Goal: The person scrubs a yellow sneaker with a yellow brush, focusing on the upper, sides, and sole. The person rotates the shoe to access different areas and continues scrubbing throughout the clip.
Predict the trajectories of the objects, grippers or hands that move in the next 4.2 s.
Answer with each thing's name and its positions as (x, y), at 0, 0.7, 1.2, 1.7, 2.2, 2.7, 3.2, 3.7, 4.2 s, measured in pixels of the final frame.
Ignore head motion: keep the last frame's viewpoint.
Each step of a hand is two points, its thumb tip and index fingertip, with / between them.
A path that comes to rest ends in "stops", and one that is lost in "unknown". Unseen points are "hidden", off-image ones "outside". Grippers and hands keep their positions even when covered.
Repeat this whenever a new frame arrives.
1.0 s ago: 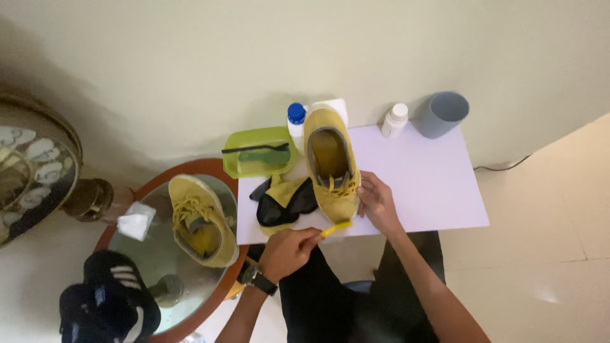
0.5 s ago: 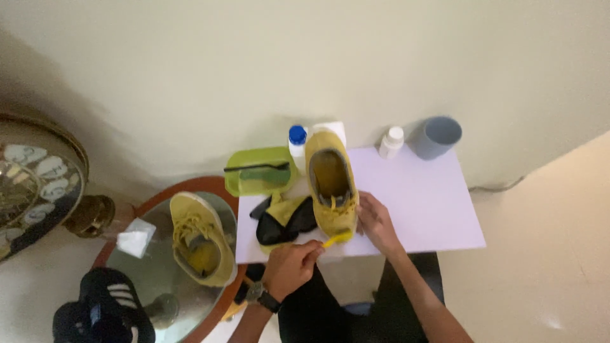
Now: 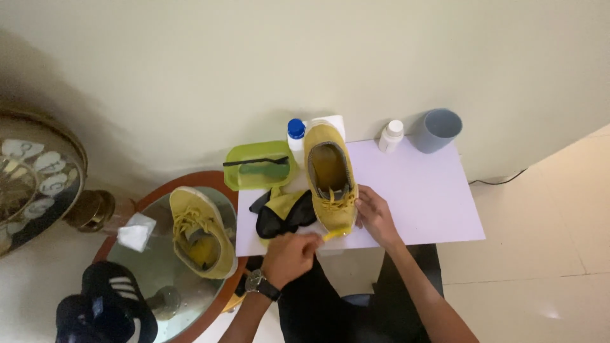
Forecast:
yellow toothbrush: (332, 235) (330, 239) (327, 240) (330, 242) (325, 227) (327, 231) (331, 225) stops
left hand: (309, 245)/(319, 247) (315, 250)/(319, 253) (314, 251)/(314, 257) (315, 252)/(319, 256) (310, 237)/(315, 245) (313, 245)/(316, 247) (320, 235)/(324, 232) (321, 240)/(327, 241) (327, 243)/(329, 244)

